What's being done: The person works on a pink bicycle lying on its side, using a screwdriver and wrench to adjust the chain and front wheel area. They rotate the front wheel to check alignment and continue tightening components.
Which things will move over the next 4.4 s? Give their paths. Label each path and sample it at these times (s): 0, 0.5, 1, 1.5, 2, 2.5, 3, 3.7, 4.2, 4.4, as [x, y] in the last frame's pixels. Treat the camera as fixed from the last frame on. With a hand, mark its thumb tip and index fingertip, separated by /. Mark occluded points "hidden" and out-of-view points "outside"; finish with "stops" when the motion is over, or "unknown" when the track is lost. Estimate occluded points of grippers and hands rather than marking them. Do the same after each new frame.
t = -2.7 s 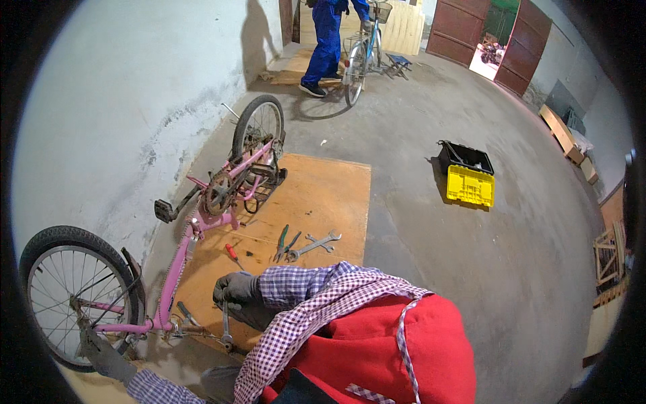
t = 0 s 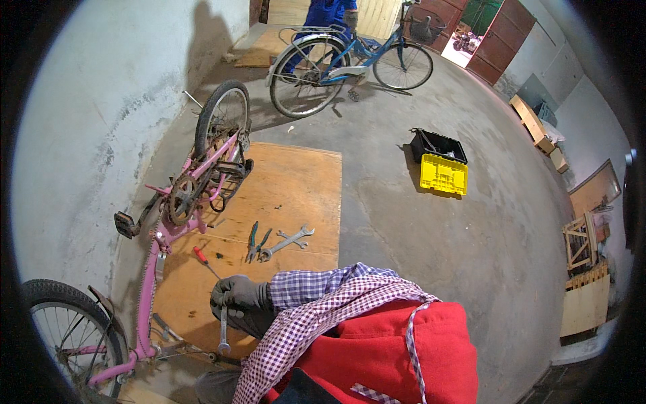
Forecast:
silver open-end wrench: [223, 326] [223, 327] [223, 326] [218, 327] [221, 335] [290, 390] outside stops
right hand: [216, 302]/[221, 304] [217, 302]/[221, 304] [216, 299]/[219, 302] [211, 300]/[214, 302] [216, 308]/[216, 311] [284, 384]/[282, 381] outside/[291, 401] stops

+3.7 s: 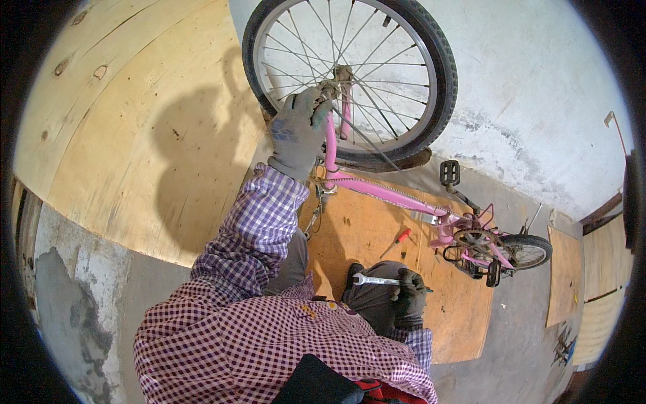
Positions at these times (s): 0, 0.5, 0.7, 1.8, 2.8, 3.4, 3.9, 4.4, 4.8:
silver open-end wrench: [381, 281] [380, 282] [380, 282] [419, 231] [402, 327] hidden hidden [397, 330] [406, 332]
left hand: [320, 109]/[325, 98] [324, 108]/[318, 94] [319, 109]/[313, 96] [391, 179]/[397, 175] [403, 296]/[403, 290] [406, 308]/[408, 298] [399, 309]/[408, 294] [410, 316]/[417, 300] [402, 302]/[402, 296]
right hand: [410, 273]/[401, 272] [409, 274]/[401, 273] [410, 273]/[402, 273] [445, 234]/[437, 230] [415, 292]/[405, 297] [399, 299]/[395, 301] [394, 303]/[391, 295] [405, 302]/[396, 304] [413, 308]/[409, 302]

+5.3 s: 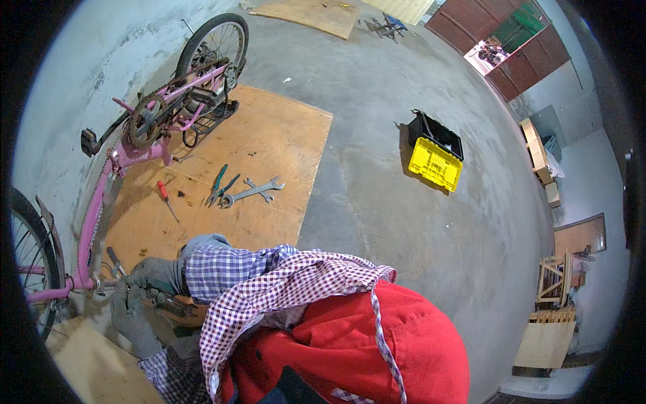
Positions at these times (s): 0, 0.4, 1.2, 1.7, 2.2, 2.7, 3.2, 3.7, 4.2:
silver open-end wrench: [172, 302] [172, 299] [177, 297] [188, 298] [153, 272] [159, 283] [167, 296] [352, 306] [344, 273]
left hand: [130, 290]/[121, 282] [126, 287]/[118, 279] [127, 292]/[122, 282] [137, 292]/[127, 279] [117, 257]/[111, 245] [100, 243]/[99, 235] [120, 301]/[106, 280] [174, 394]/[165, 382] [173, 395]/[170, 386]
right hand: [131, 282]/[138, 293] [123, 275]/[132, 287] [128, 280]/[132, 291] [141, 282]/[142, 288] [121, 256]/[121, 258] [103, 240]/[106, 242] [126, 283]/[124, 276] [358, 249]/[336, 251] [339, 235]/[328, 240]

